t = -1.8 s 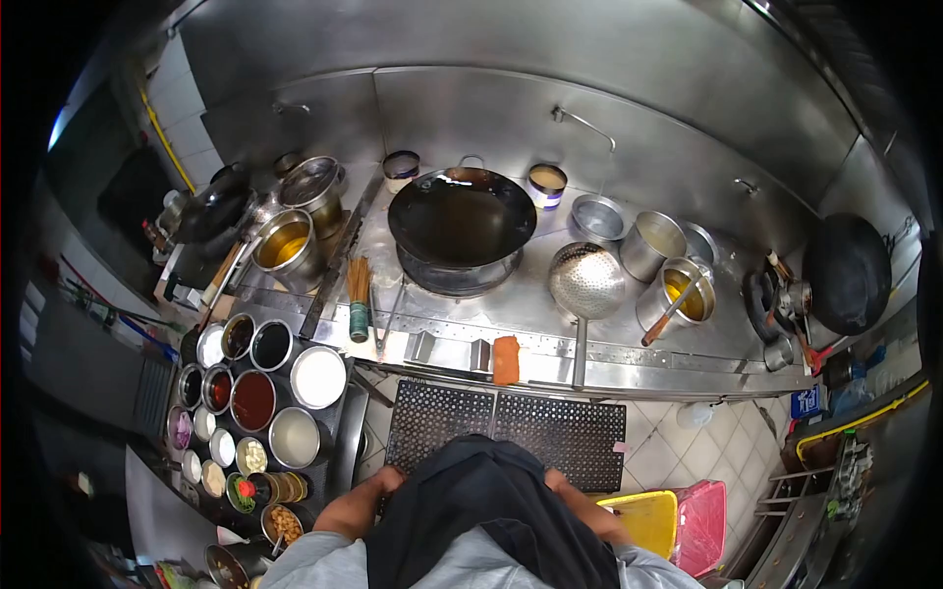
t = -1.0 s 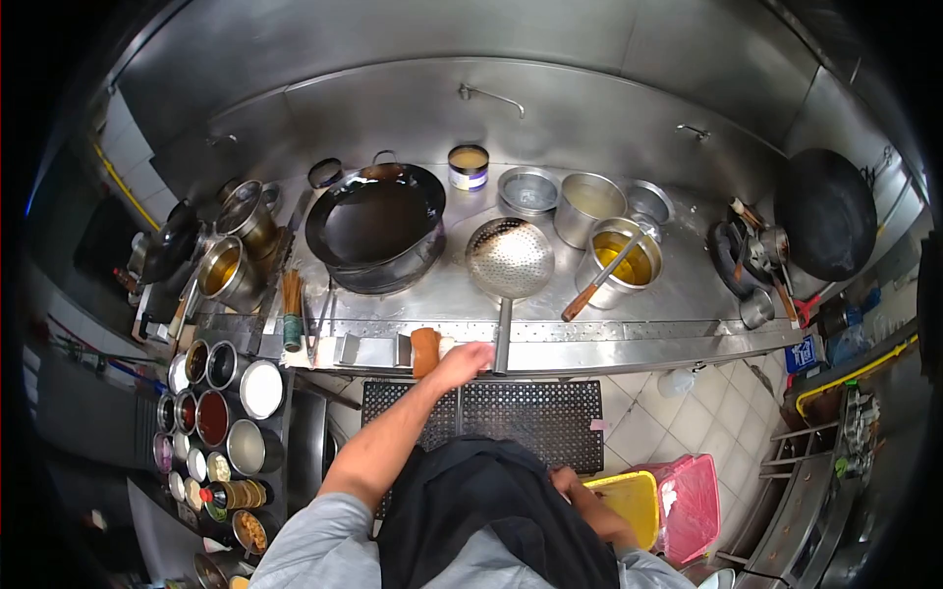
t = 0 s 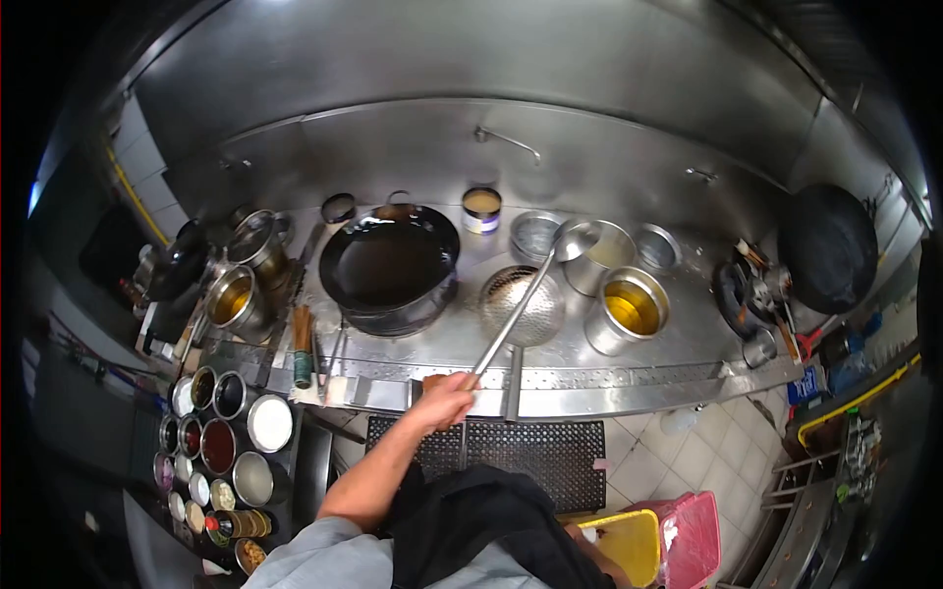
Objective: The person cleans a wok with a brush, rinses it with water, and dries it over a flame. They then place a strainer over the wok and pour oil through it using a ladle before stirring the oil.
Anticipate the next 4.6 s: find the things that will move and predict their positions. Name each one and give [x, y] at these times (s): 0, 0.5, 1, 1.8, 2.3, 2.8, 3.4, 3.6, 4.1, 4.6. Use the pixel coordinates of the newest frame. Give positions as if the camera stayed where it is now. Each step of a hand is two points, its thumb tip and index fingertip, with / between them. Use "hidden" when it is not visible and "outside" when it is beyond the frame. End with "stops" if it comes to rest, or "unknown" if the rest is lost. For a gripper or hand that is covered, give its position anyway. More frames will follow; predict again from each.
long steel ladle with wooden handle: [528, 294] [316, 296] [332, 294] [313, 287] [325, 299] [340, 275] [301, 299] [315, 302] [350, 274] [312, 281]
left hand: [470, 402]/[480, 391] [316, 384]/[318, 383] [325, 337]/[325, 334] [308, 340]/[312, 333] [311, 338]/[313, 337] [335, 320]/[338, 305] [287, 350]/[294, 334] [295, 354]/[303, 337] [340, 330]/[341, 306] [305, 341]/[305, 316]
right hand: [550, 530]/[553, 532] [477, 469]/[478, 468] [481, 505]/[482, 510] [481, 504]/[476, 510] [459, 467]/[459, 470] [472, 495]/[477, 497] [466, 492]/[471, 495] [462, 482]/[470, 480] [466, 500]/[478, 489] [467, 495]/[474, 491]

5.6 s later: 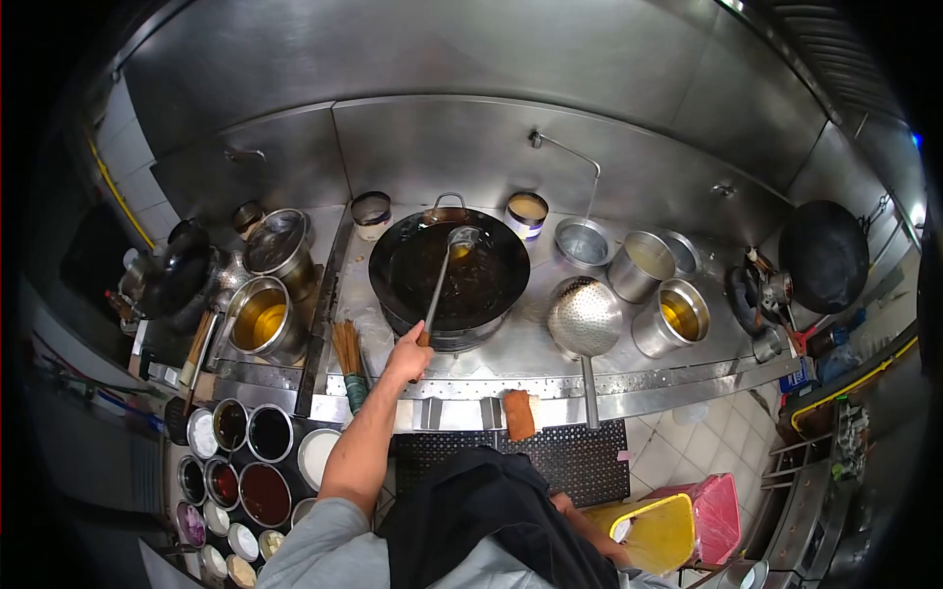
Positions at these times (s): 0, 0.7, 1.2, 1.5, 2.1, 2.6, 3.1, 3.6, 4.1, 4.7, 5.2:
long steel ladle with wooden handle: [439, 286] [389, 326] [442, 306] [419, 286] [404, 333] [440, 298] [392, 297] [420, 328] [428, 284] [400, 328] [443, 304]
left hand: [429, 352]/[420, 322] [375, 388]/[368, 366] [434, 356]/[428, 336] [422, 345]/[409, 320] [391, 378]/[393, 368] [436, 346]/[427, 329] [394, 357]/[379, 334] [395, 377]/[394, 361] [424, 337]/[413, 316] [377, 378]/[374, 358] [430, 349]/[428, 336]

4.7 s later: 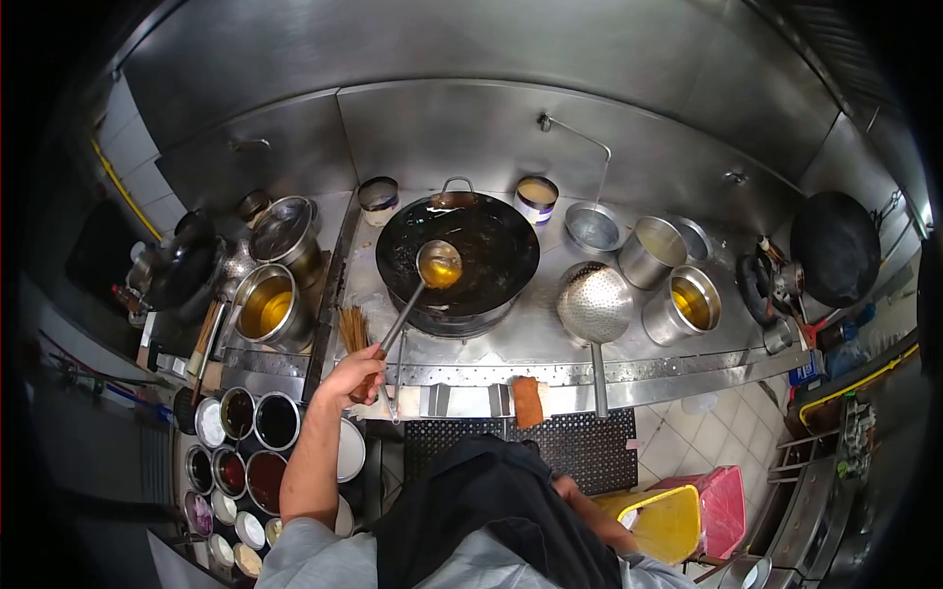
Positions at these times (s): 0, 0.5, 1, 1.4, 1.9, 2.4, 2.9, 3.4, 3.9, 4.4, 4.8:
long steel ladle with wooden handle: [405, 314] [449, 290] [414, 280] [405, 317] [455, 297] [426, 269] [394, 302] [455, 299] [427, 265] [393, 303] [443, 306]
left hand: [382, 365]/[379, 344] [436, 335]/[435, 322] [407, 337]/[399, 316] [385, 363]/[383, 361] [436, 345]/[437, 331] [425, 326]/[414, 301] [382, 368]/[374, 344] [435, 343]/[437, 335] [427, 316]/[414, 293] [379, 362]/[375, 341] [425, 357]/[429, 347]

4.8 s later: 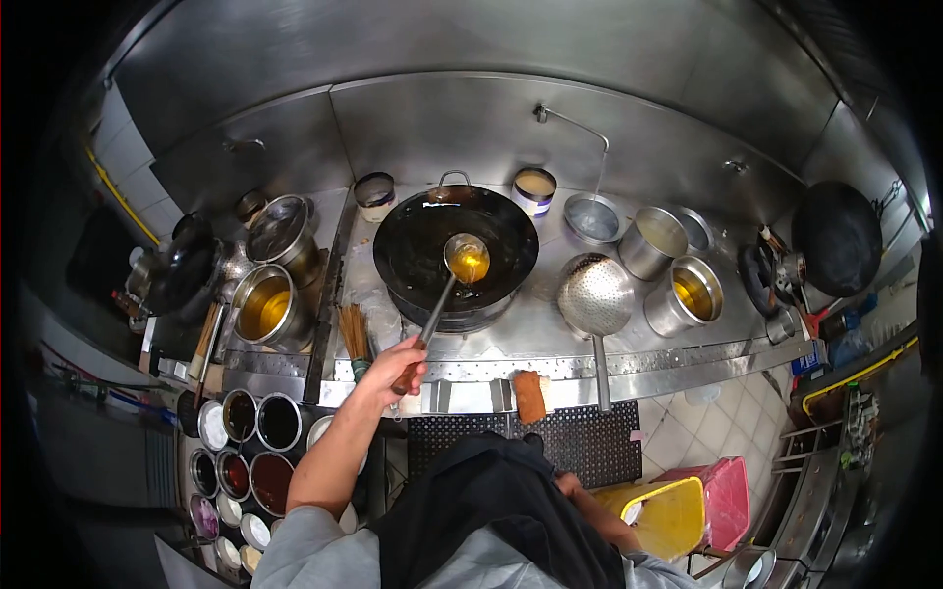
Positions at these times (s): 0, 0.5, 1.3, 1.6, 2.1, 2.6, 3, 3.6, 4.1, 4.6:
long steel ladle with wooden handle: [441, 302] [425, 270] [444, 302] [445, 275] [401, 300] [441, 306] [441, 277] [399, 306] [386, 296] [381, 304]
left hand: [424, 354]/[428, 344] [428, 328]/[412, 301] [427, 338]/[424, 338] [442, 320]/[440, 310] [396, 362]/[385, 338] [420, 362]/[422, 344] [435, 337]/[423, 313] [388, 386]/[379, 352] [374, 395]/[358, 357] [378, 411]/[360, 380]

